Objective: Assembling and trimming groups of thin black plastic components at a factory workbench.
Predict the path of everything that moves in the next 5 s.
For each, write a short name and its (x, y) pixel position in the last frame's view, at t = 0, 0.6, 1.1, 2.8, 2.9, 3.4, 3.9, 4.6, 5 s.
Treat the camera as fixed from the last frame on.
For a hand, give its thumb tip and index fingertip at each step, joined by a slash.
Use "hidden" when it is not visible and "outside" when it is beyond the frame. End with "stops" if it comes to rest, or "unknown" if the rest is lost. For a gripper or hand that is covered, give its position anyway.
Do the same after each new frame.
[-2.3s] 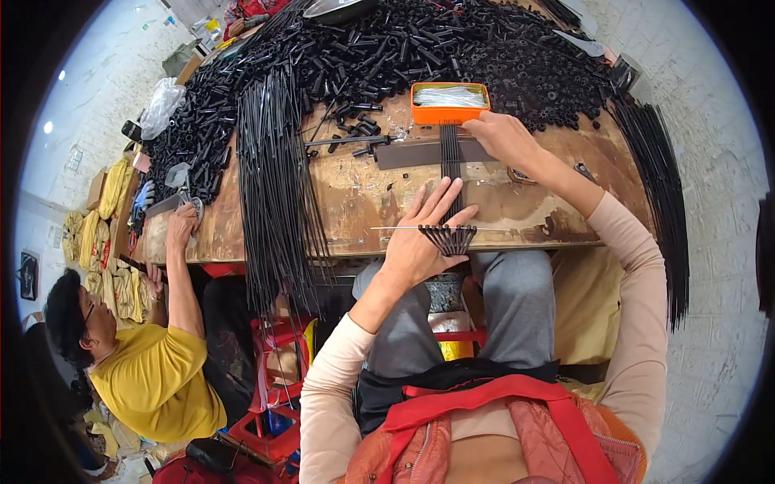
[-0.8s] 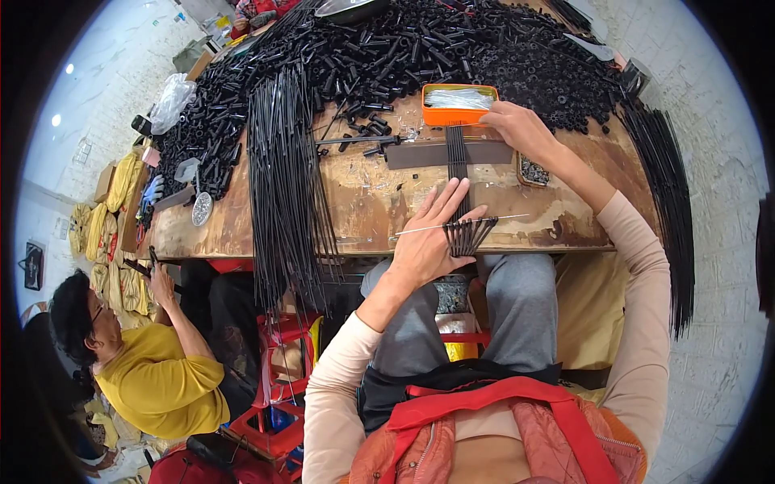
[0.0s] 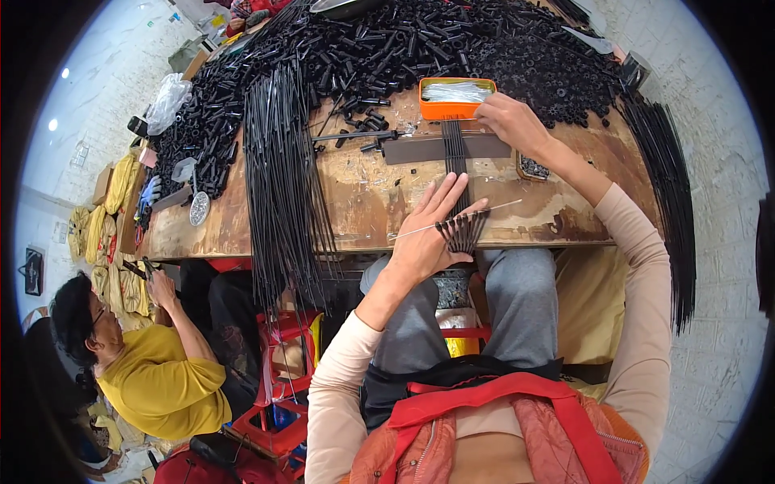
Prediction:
bundle of thin black umbrella ribs: (458, 194) (460, 192) (462, 190) (460, 257) (460, 257) (460, 257) (461, 257) (489, 154) (551, 165)
left hand: (465, 260)/(490, 200) (468, 256)/(491, 200) (471, 259)/(492, 201) (444, 248)/(486, 220) unknown
right hand: (488, 120)/(482, 115) (479, 120)/(473, 115) (462, 94)/(461, 90) (499, 140)/(483, 128) (498, 137)/(484, 127) (496, 133)/(489, 129) (469, 126)/(463, 120) (474, 227)/(462, 225) (572, 127)/(545, 145)

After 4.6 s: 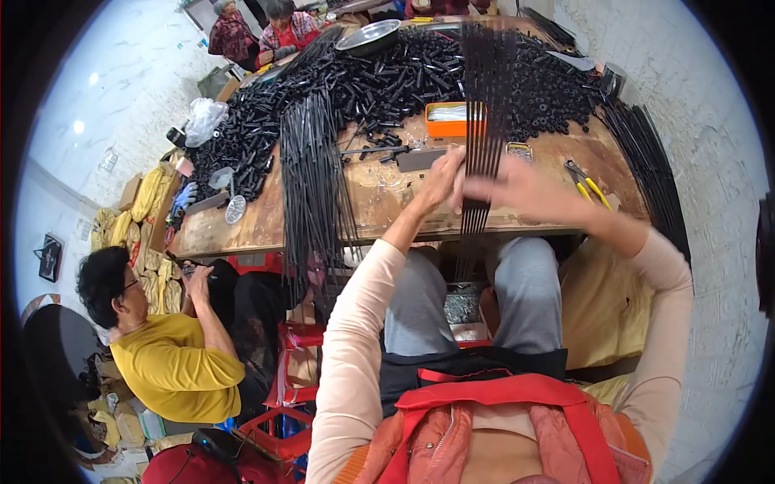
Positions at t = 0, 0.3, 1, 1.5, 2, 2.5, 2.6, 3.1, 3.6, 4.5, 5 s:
bundle of thin black umbrella ribs: (481, 151) (505, 132) (528, 149) (495, 255) (479, 275) (469, 267) (471, 266) (479, 266) (473, 266) (472, 269) (502, 367)
slim black plastic runner sleeve: hidden hidden hidden hidden hidden hidden hidden (362, 123) (368, 107) (414, 170) (550, 338)
black plastic stepped cap: hidden hidden hidden hidden hidden hidden hidden hidden hidden (410, 170) (533, 334)
left hand: (462, 157)/(473, 156) (520, 251)/(523, 266) (463, 175)/(468, 121) (494, 328)/(493, 318) (462, 345)/(465, 316) (392, 125)/(394, 122) (390, 123)/(391, 118) (372, 126)/(366, 121) (377, 110)/(374, 107) (432, 183)/(427, 182) (555, 359)/(569, 347)
right hand: (465, 189)/(459, 196) (486, 91)/(485, 109) (484, 45)/(497, 105) (496, 252)/(486, 281) (480, 271)/(472, 267) (462, 275)/(459, 273) (463, 275)/(459, 274) (469, 273)/(465, 273) (463, 275)/(460, 274) (461, 277)/(460, 271) (462, 318)/(457, 313)

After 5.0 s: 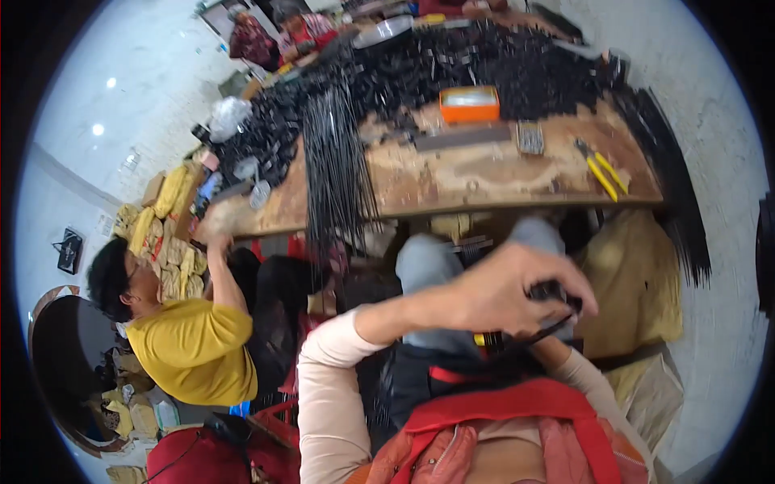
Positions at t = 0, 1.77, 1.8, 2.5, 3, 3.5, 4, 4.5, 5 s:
bundle of thin black umbrella ribs: (515, 339) (482, 315) stops
slim black plastic runner sleeve: (559, 295) (440, 246) (440, 245) (441, 245) (439, 246) (440, 247) (445, 249) (446, 251) (449, 254)
black plastic stepped cap: (541, 292) (416, 266) (416, 266) (413, 263) (412, 264) (413, 266) (416, 266) (414, 276) (420, 275)
left hand: (566, 318)/(581, 306) (435, 251)/(442, 243) (435, 251)/(442, 242) (437, 251)/(439, 247) (438, 252)/(433, 230) (437, 252)/(442, 245) (441, 255)/(446, 245) (447, 269)/(445, 250) (448, 269)/(451, 249)

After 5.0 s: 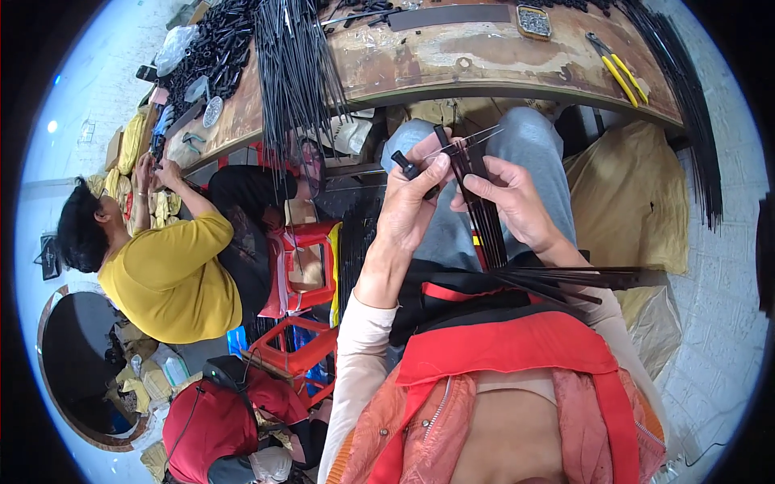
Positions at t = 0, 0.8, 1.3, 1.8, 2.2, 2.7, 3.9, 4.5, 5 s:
black plastic stepped cap: (408, 167) (417, 172) (421, 169) (415, 127) (432, 115) (424, 110) (429, 110) (436, 110) (429, 117)
left hand: (443, 158)/(446, 136) (442, 158)/(457, 149) (430, 146)/(451, 137) (432, 92)/(469, 102) (431, 119)/(448, 110) (425, 120)/(431, 106) (434, 120)/(430, 110) (441, 123)/(435, 112) (438, 153)/(423, 146)
right hand: (470, 177)/(457, 173) (473, 181)/(459, 172) (473, 179)/(458, 165) (471, 176)/(454, 165) (465, 177)/(448, 167) (465, 176)/(450, 166) (465, 173)/(449, 160) (471, 171)/(455, 159) (466, 171)/(447, 157)

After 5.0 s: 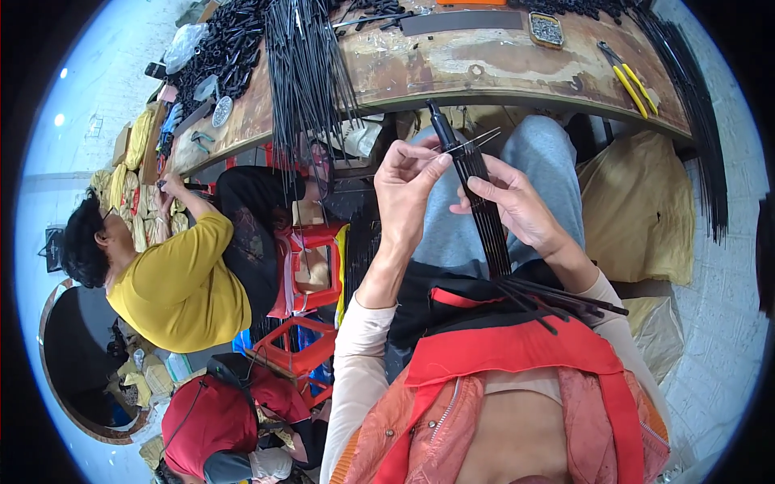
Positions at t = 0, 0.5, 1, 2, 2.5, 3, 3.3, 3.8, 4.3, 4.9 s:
bundle of thin black umbrella ribs: (487, 221) (486, 221) (469, 205) (449, 186) (458, 181) (445, 179) (463, 169) (452, 181) (459, 183) (452, 179)
black plastic stepped cap: (441, 126) (440, 124) (434, 120) (415, 112) (427, 100) (418, 105) (460, 99) (447, 106) (458, 112) (445, 106)
thin silver tie wire: (471, 142) (476, 141) (477, 133) (457, 128) (466, 122) (460, 120) hidden hidden hidden (478, 134)
left hand: (449, 162)/(434, 155) (443, 158)/(420, 132) (446, 164)/(439, 145) (430, 154)/(439, 126) (439, 142)/(447, 119) (428, 136)/(435, 115) (434, 141)/(452, 139) (462, 150)/(452, 142) (472, 157)/(468, 149) (475, 156)/(469, 143)
right hand: (476, 181)/(458, 166) (475, 181)/(457, 168) (469, 182)/(451, 164) (457, 173)/(446, 166) (470, 171)/(457, 166) (463, 172)/(455, 169) (469, 159)/(464, 155) (466, 167)/(467, 159) (472, 174)/(476, 167) (471, 173)/(472, 154)

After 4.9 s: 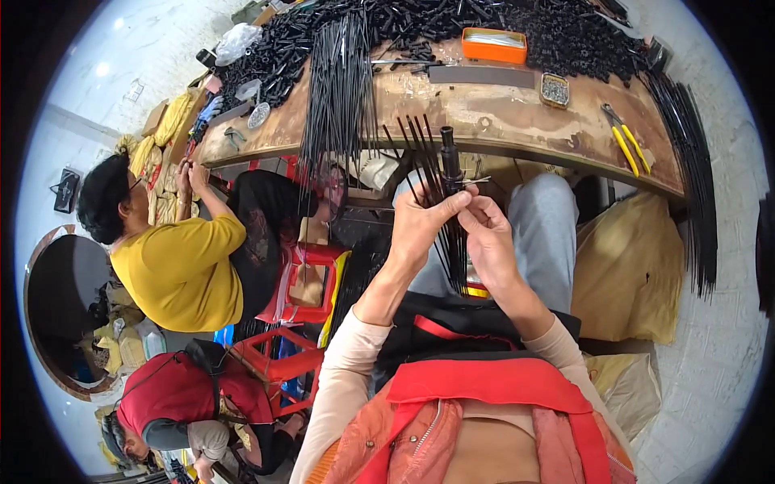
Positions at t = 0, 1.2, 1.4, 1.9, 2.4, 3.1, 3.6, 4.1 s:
bundle of thin black umbrella ribs: (444, 218) (430, 226) (432, 221) (482, 206) (471, 211) (470, 231) (474, 235) (476, 238)
yellow-handled cutting pliers: (624, 137) (624, 137) (624, 137) (626, 132) (589, 191) (534, 269) (533, 252) (547, 250)
black plastic stepped cap: (449, 154) (424, 169) (425, 169) (484, 163) (481, 174) (477, 192) (486, 194) (489, 197)
thin silver tie wire: (473, 181) (450, 192) hidden hidden hidden (493, 226) hidden hidden
left hand: (466, 199)/(464, 188) (450, 211)/(452, 210) (454, 208)/(459, 204) (501, 201)/(499, 207) (499, 211)/(501, 209) (497, 237)/(511, 222) (501, 243)/(515, 223) (504, 251)/(519, 226)
right hand: (463, 215)/(466, 199) (455, 224)/(439, 210) (454, 222)/(441, 205) (616, 161)/(630, 147) (575, 205)/(565, 211) (548, 280)/(534, 248) (546, 262)/(530, 223) (551, 277)/(557, 244)

